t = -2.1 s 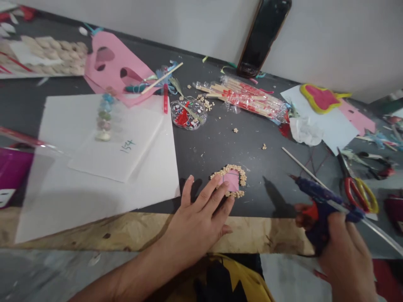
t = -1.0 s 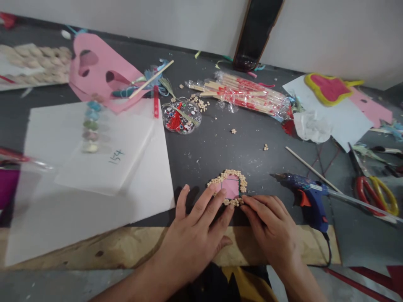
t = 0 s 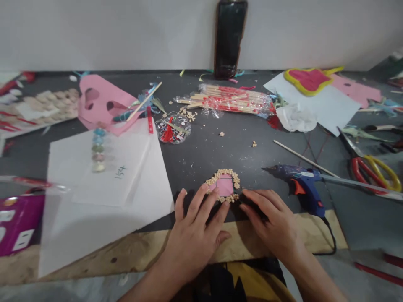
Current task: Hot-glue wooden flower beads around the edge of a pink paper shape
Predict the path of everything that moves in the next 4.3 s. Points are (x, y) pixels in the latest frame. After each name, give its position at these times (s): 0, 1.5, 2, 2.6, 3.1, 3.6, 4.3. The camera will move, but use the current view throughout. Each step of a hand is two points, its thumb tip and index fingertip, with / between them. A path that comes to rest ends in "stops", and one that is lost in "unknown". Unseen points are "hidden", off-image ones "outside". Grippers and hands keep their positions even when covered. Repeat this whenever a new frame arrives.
blue hot glue gun: (301, 181) (301, 181) (318, 173) (325, 173) (329, 178) (336, 189) (336, 202)
left hand: (229, 231)/(228, 204) (220, 116)/(225, 110) (189, 168)/(191, 165) (212, 169)/(212, 170) (251, 145)/(256, 144) (268, 144)/(267, 145) (274, 156)/(274, 158)
right hand: (246, 203)/(243, 192) (333, 224)/(328, 212) (318, 185)/(317, 177) (330, 185)/(328, 175) (335, 188)/(333, 176) (346, 203)/(343, 188) (347, 220)/(341, 210)

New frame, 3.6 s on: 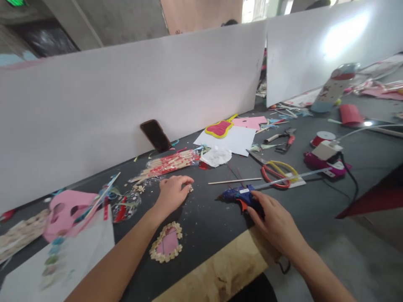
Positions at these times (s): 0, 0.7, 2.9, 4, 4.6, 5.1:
blue hot glue gun: (242, 197) (244, 208) (255, 194) stops
thin wooden stick: (234, 181) (234, 181) (124, 231) (130, 227) (120, 231) (117, 232)
left hand: (190, 185)/(194, 184) (191, 194)/(196, 193) (119, 260)/(133, 259) (123, 260)/(132, 265) (112, 265)/(127, 260) (110, 268)/(124, 268)
right hand: (254, 205)/(251, 193) (257, 220)/(256, 212) (212, 178)/(212, 172) (155, 232)/(153, 233) (157, 230)/(154, 232) (155, 230)/(149, 228)

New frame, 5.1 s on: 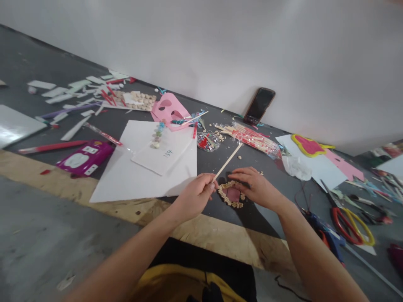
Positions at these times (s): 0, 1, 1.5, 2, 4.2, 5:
thin wooden stick: (225, 164) (261, 217) (283, 259) (271, 250) hidden hidden
scissors with red and yellow handles: (343, 215) (351, 225) (398, 243) (317, 288) (346, 222) (346, 222)
pruning shears with red and cream handles: (374, 211) (374, 211) (374, 211) (374, 211) (386, 216) (377, 264)
left hand: (214, 183)/(217, 190) (273, 222)/(263, 219) (296, 266)/(286, 260) (300, 245)/(282, 245) unknown
right hand: (236, 184)/(228, 178) (348, 227)/(351, 222) (379, 222)/(384, 217) (291, 295)/(295, 260) (387, 217)/(393, 220) outside/(362, 237)

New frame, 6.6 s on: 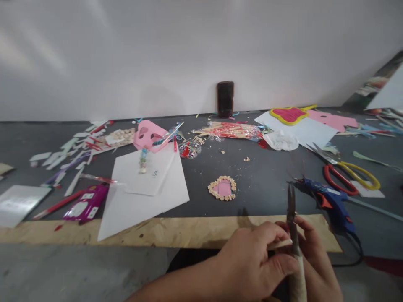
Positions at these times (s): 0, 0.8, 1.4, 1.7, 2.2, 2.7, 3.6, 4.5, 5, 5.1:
thin wooden stick: (277, 246) (229, 213) (237, 219) (246, 210) hidden hidden (172, 212) (175, 208) stops
pruning shears with red and cream handles: (294, 237) (263, 238) (267, 239) (267, 229) (277, 201) (274, 191) (264, 176) stops
left hand: (300, 264)/(294, 245) (251, 213)/(249, 220) (258, 221)/(254, 229) (266, 212)/(261, 223) (270, 193)/(262, 199) (274, 203)/(266, 205) (207, 189)/(208, 184) (204, 184)/(208, 189) (211, 194)/(213, 194) (210, 195)/(213, 194)
right hand: (287, 237)/(288, 218) (273, 251)/(258, 219) outside/(261, 219) (275, 282)/(264, 210) (279, 219)/(266, 189) (277, 181)/(265, 174) (240, 179)/(232, 173) (219, 175)/(217, 176) (236, 182)/(231, 176) (235, 183)/(230, 179)

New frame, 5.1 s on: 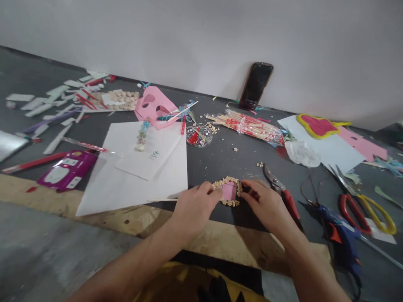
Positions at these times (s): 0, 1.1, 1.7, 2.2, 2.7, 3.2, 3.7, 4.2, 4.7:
thin wooden stick: (170, 200) (168, 201) (164, 203) (164, 201) (161, 201) (159, 201) (141, 226) (149, 240) hidden
left hand: (214, 198)/(216, 196) (209, 197)/(217, 193) (209, 192)/(212, 186) (210, 190)/(213, 183) (207, 188)/(212, 182) (208, 189)/(212, 183) (201, 198)/(203, 187) (205, 215)/(206, 211) (217, 182)/(220, 180)
right hand: (244, 192)/(239, 184) (242, 193)/(236, 189) (242, 197)/(236, 187) (240, 200)/(234, 189) (236, 202)/(230, 191) (248, 205)/(243, 195) (248, 203)/(244, 200) (267, 234)/(264, 250) (236, 271)/(228, 265)

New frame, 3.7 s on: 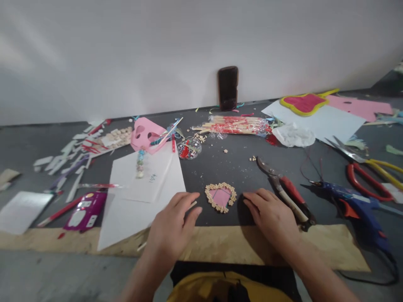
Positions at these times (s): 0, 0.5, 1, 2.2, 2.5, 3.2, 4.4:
thin wooden stick: (144, 245) (154, 257) hidden hidden hidden hidden (189, 231)
pruning shears with red and cream handles: (283, 188) (283, 188) (283, 188) (283, 188) (283, 188) (283, 188) (277, 178)
left hand: (197, 206)/(199, 195) (204, 221)/(207, 217) (210, 187)/(214, 184) (208, 184)/(210, 180) (209, 191)/(209, 189) (209, 191)/(209, 188) (190, 228)/(200, 225)
right hand: (247, 199)/(244, 197) (266, 226)/(268, 242) (248, 271)/(239, 267) (239, 203)/(236, 193) (238, 202)/(236, 193) (238, 201)/(236, 193) (277, 186)/(278, 178)

